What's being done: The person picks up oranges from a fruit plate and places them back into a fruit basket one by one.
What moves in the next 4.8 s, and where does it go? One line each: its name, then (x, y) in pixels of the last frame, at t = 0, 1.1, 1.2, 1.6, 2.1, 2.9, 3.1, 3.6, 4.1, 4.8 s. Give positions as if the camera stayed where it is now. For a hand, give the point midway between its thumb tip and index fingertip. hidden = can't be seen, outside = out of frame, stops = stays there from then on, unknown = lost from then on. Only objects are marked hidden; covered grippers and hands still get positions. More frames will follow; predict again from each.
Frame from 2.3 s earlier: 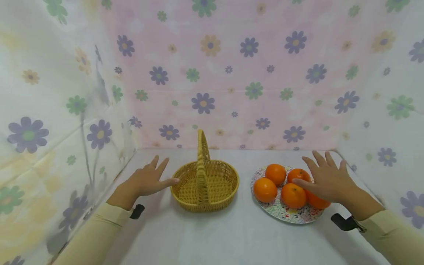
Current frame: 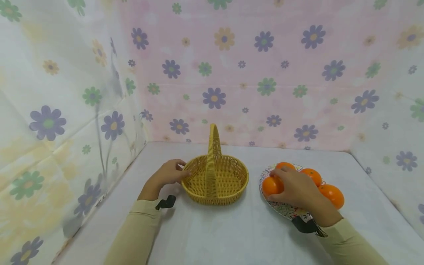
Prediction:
orange: (273, 187) (271, 183) (271, 182) (269, 179) (264, 175) (242, 167) (234, 168) (224, 173) (223, 176) (223, 178)
right hand: (265, 188) (265, 183) (265, 183) (265, 179) (258, 176) (237, 168) (229, 169) (219, 174) (217, 176) (217, 179)

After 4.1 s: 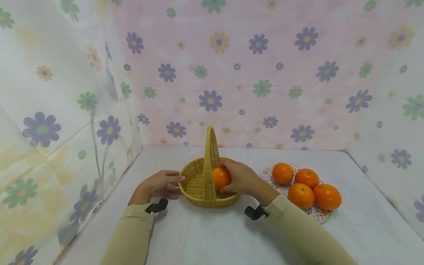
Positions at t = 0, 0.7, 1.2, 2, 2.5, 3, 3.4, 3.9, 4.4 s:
orange: (282, 174) (282, 174) (282, 174) (282, 174) (282, 174) (282, 174) (281, 172) (281, 171) (279, 166)
right hand: (215, 178) (215, 181) (215, 181) (235, 170) (256, 167) (268, 169) (271, 172) (273, 171) (273, 165)

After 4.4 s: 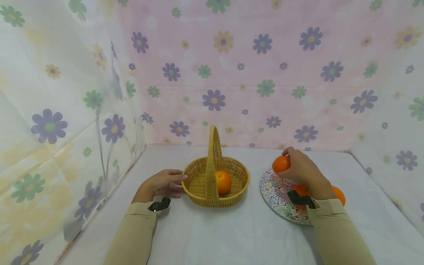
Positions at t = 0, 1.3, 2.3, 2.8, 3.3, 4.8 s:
orange: (282, 166) (275, 160) (265, 162) (254, 165) (245, 169) (235, 178)
right hand: (276, 165) (270, 161) (258, 162) (249, 166) (240, 170) (230, 180)

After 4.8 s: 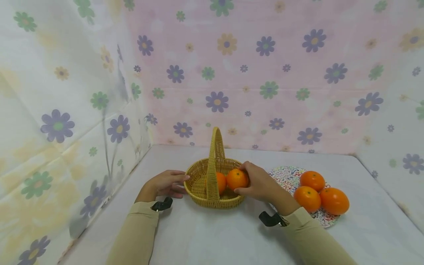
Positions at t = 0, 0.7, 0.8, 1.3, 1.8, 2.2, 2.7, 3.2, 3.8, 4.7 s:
orange: (312, 181) (312, 181) (312, 181) (312, 181) (312, 181) (312, 181) (312, 181) (312, 180) (313, 179) (305, 171)
right hand: (232, 181) (230, 182) (230, 183) (231, 183) (246, 170) (269, 163) (297, 165) (308, 176) (309, 177) (300, 167)

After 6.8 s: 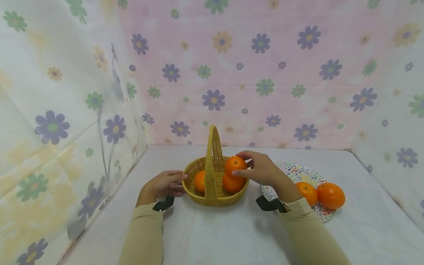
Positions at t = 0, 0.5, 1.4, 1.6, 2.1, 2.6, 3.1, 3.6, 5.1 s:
orange: (236, 167) (226, 174) (218, 181) (217, 183) (216, 185) stops
right hand: (229, 164) (218, 173) (213, 181) (212, 182) (212, 184) (212, 185) (212, 185) (217, 179) (286, 189)

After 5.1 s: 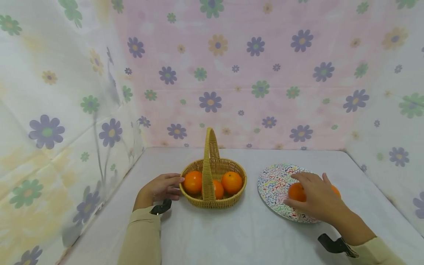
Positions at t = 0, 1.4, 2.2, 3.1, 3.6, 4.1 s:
orange: (300, 194) (294, 191) (272, 183) (254, 176) (247, 174) (242, 171)
right hand: (283, 190) (287, 190) (266, 182) (248, 176) (241, 173) (236, 170)

